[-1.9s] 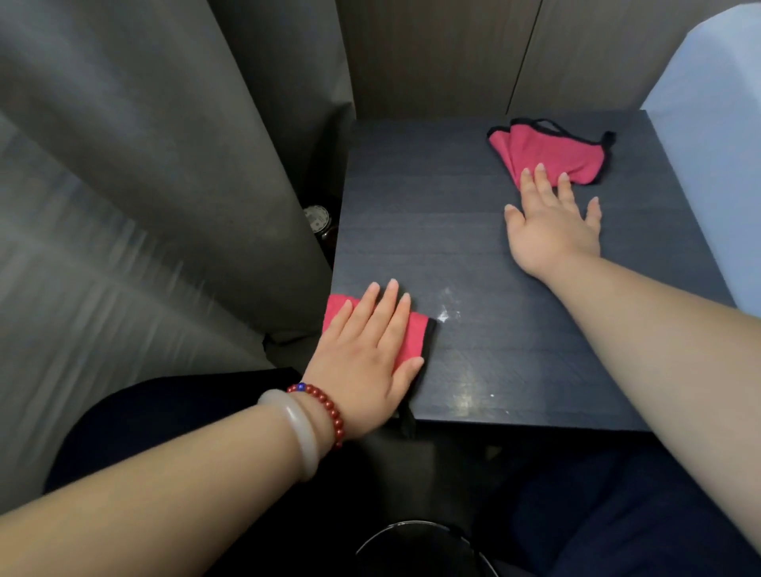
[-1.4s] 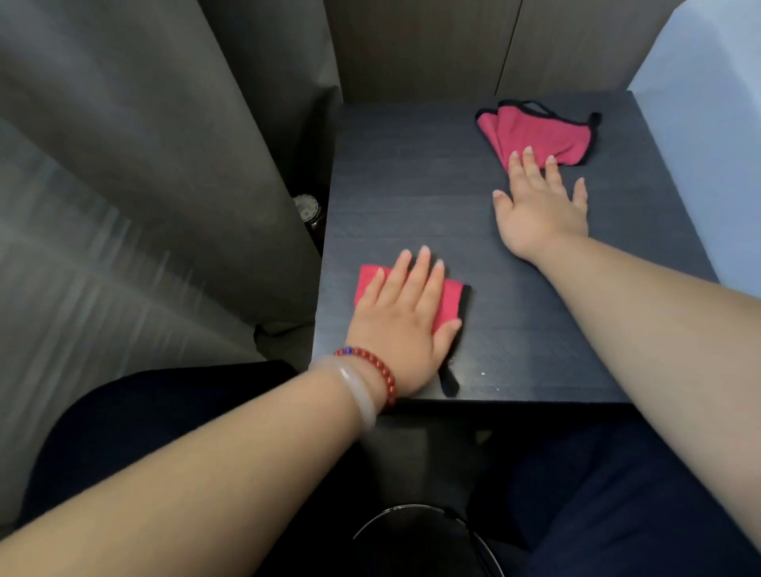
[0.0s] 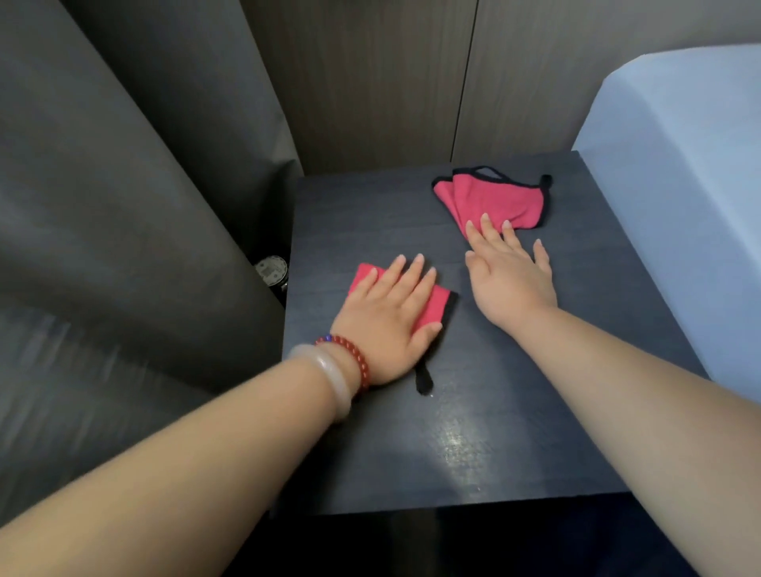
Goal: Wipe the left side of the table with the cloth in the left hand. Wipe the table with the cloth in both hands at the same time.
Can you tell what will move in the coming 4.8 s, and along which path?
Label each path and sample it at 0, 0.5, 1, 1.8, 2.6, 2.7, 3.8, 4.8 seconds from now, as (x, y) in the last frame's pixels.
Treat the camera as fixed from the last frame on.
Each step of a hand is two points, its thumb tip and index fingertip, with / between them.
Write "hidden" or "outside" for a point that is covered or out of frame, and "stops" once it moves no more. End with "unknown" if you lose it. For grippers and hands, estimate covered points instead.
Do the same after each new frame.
pink cloth with black trim: (400, 308) (440, 369) (480, 431) (329, 333) (475, 440) (444, 418) (392, 203) (393, 202)
pink and grey cloth with black trim: (491, 202) (491, 202) (491, 202) (491, 202) (491, 202) (491, 202) (491, 202) (511, 232)
left hand: (437, 322)/(429, 269) (466, 409)/(469, 347) (513, 480)/(519, 404) (373, 341)/(357, 289) (523, 506)/(538, 436) (484, 462)/(496, 402) (432, 212)/(418, 180) (440, 233)/(429, 196)

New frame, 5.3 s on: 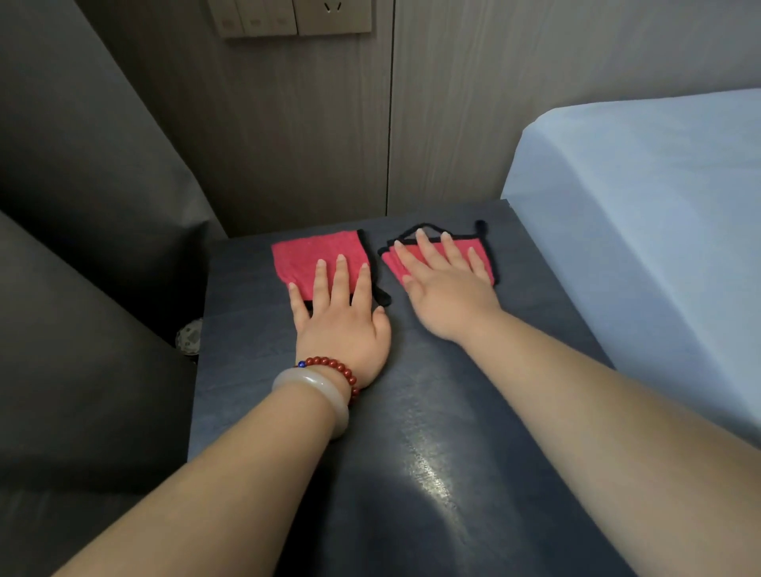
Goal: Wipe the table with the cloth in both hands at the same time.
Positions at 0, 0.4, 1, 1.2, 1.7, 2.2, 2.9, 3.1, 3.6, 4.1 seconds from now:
pink and grey cloth with black trim: (439, 265) (436, 259) (489, 230) (434, 257) (502, 278) (530, 282) (443, 343) (550, 327) (569, 376) (580, 400)
left hand: (376, 302)/(362, 257) (377, 303)/(363, 257) (378, 303)/(364, 257) (378, 305)/(365, 258) (384, 309)/(365, 260) (383, 298)/(364, 261) (384, 318)/(371, 283) (390, 358)/(378, 313) (393, 375)/(381, 325) (393, 374)/(381, 324)
right hand: (410, 272)/(398, 238) (404, 262)/(397, 229) (453, 220)/(460, 195) (402, 253)/(398, 223) (461, 274)/(461, 241) (489, 272)/(494, 241) (394, 343)/(393, 300) (503, 319)/(504, 281) (525, 366)/(527, 322) (524, 389)/(529, 341)

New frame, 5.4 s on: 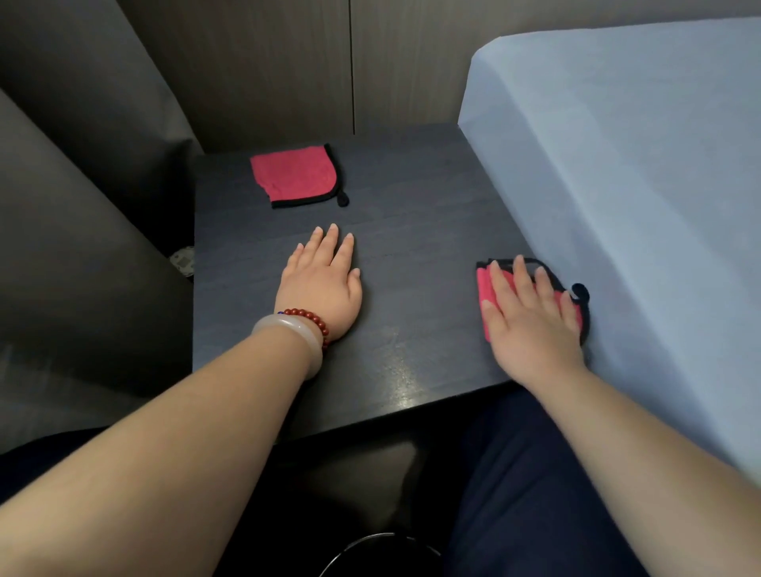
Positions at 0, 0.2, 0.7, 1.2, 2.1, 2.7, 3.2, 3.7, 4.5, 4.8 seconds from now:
pink cloth with black trim: (296, 175) (296, 175) (296, 175) (296, 175) (296, 175) (296, 175) (296, 175) (296, 175) (264, 183) (264, 187)
pink and grey cloth with black trim: (530, 305) (442, 336) (433, 326) (375, 358) (357, 354) (418, 256) (422, 224) (408, 224) (366, 220) (355, 172)
left hand: (354, 265)/(346, 229) (352, 265)/(347, 229) (348, 262)/(345, 231) (301, 271)/(304, 240) (289, 271)/(295, 238) (281, 261)/(273, 227) (277, 262)/(273, 224) (293, 234)/(281, 194) (297, 180)/(282, 151) (293, 180)/(282, 151)
right hand: (494, 299)/(502, 262) (404, 341)/(407, 292) (395, 334)/(390, 292) (333, 381)/(330, 333) (318, 373)/(312, 324) (387, 257)/(383, 223) (387, 221)/(391, 191) (374, 229)/(371, 198) (334, 222)/(330, 190) (322, 170)/(324, 148)

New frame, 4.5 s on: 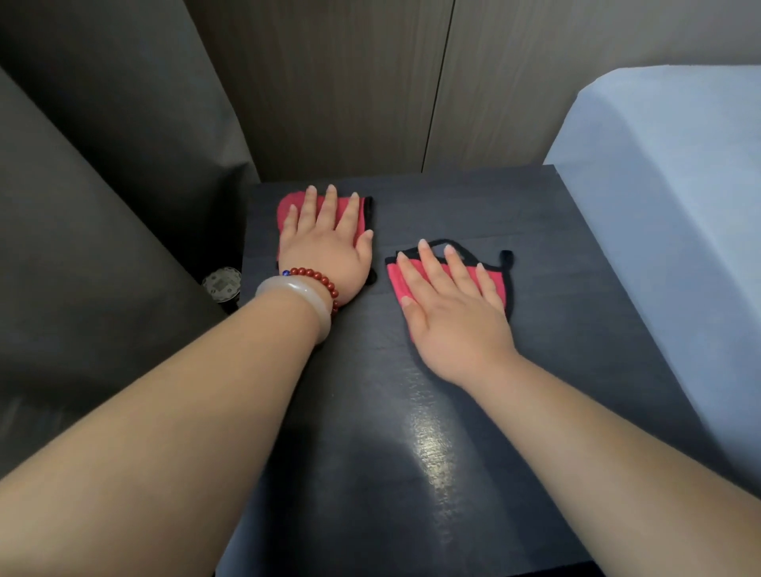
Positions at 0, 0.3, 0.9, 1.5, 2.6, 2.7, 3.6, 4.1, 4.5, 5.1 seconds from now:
pink cloth with black trim: (325, 226) (324, 230) (322, 227) (324, 225) (390, 221) (390, 221) (390, 221) (390, 221) (466, 214) (466, 213)
pink and grey cloth with black trim: (449, 292) (433, 221) (426, 235) (468, 305) (488, 352) (485, 350) (342, 334) (309, 305) (312, 283) (347, 231)
left hand: (365, 227)/(350, 189) (360, 227)/(350, 189) (357, 227)/(350, 188) (358, 226)/(354, 189) (453, 358)/(456, 312) (448, 357)/(451, 317) (396, 357)/(387, 295) (362, 310)/(347, 258) (363, 293)/(350, 241) (389, 243)/(380, 199)
right hand: (410, 290)/(407, 247) (396, 217)/(398, 188) (390, 232)/(392, 199) (428, 302)/(430, 257) (534, 338)/(526, 301) (544, 343)/(542, 304) (538, 346)/(540, 311) (382, 238)/(375, 203) (463, 232)/(456, 193) (412, 255)/(441, 205)

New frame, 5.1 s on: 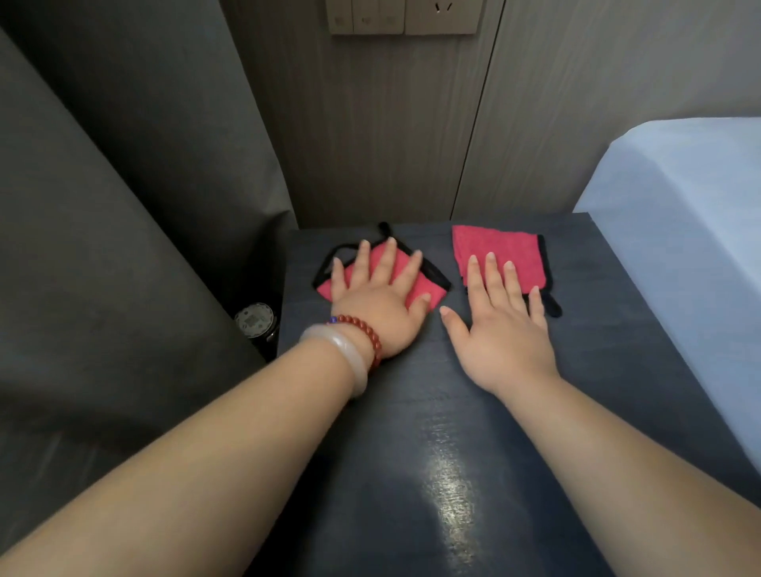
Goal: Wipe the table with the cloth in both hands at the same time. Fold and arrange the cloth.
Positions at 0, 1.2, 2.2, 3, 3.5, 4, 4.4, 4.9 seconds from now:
pink and grey cloth with black trim: (382, 278) (354, 278) (406, 575) (370, 455) (351, 488) (399, 573) (325, 550) outside
left hand: (424, 291)/(415, 247) (402, 288)/(386, 248) outside/(475, 517) (434, 492)/(430, 416) (412, 518)/(409, 439) outside/(464, 514) outside/(381, 480) outside/(427, 488)
right hand: (448, 305)/(477, 255) (473, 302)/(472, 261) (468, 353)/(470, 303) (466, 351)/(471, 301) (469, 349)/(472, 300) (467, 353)/(470, 304) (468, 352)/(472, 304) (465, 373)/(452, 339)

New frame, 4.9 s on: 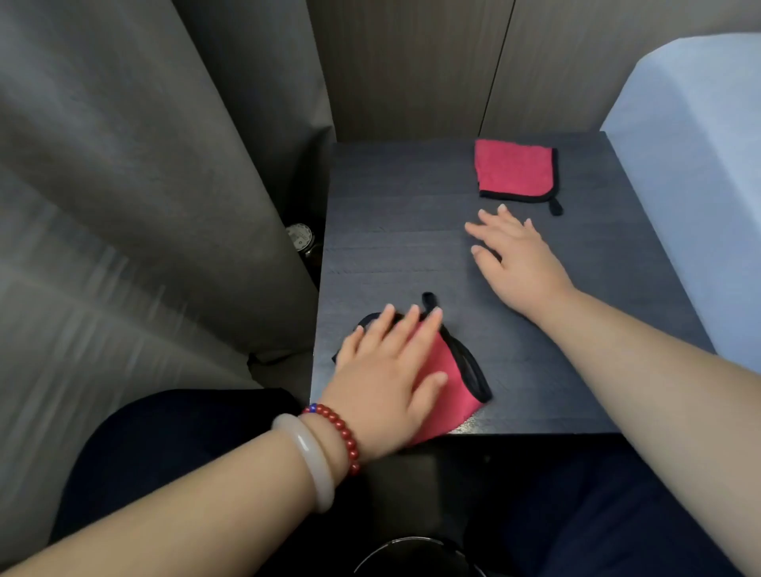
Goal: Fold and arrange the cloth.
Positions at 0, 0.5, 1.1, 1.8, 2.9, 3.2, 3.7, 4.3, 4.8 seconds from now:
pink and grey cloth with black trim: (414, 375) (415, 381) (443, 297) (450, 311) (449, 270) (445, 292) (452, 279) (444, 275) (445, 274)
left hand: (442, 374)/(439, 306) (389, 377)/(392, 321) (389, 275)/(371, 260) (385, 358)/(393, 358) (372, 319)/(392, 304) (391, 350)/(411, 331) (367, 244)/(383, 221) (423, 265)/(413, 226) (416, 276)/(400, 232)
right hand: (476, 248)/(467, 225) (431, 337)/(430, 335) (547, 226)/(531, 214) (542, 364)/(539, 364) (542, 321)/(534, 311) (529, 359)/(510, 344) (538, 243)/(529, 230) (459, 263)/(475, 225) (493, 274)/(518, 234)

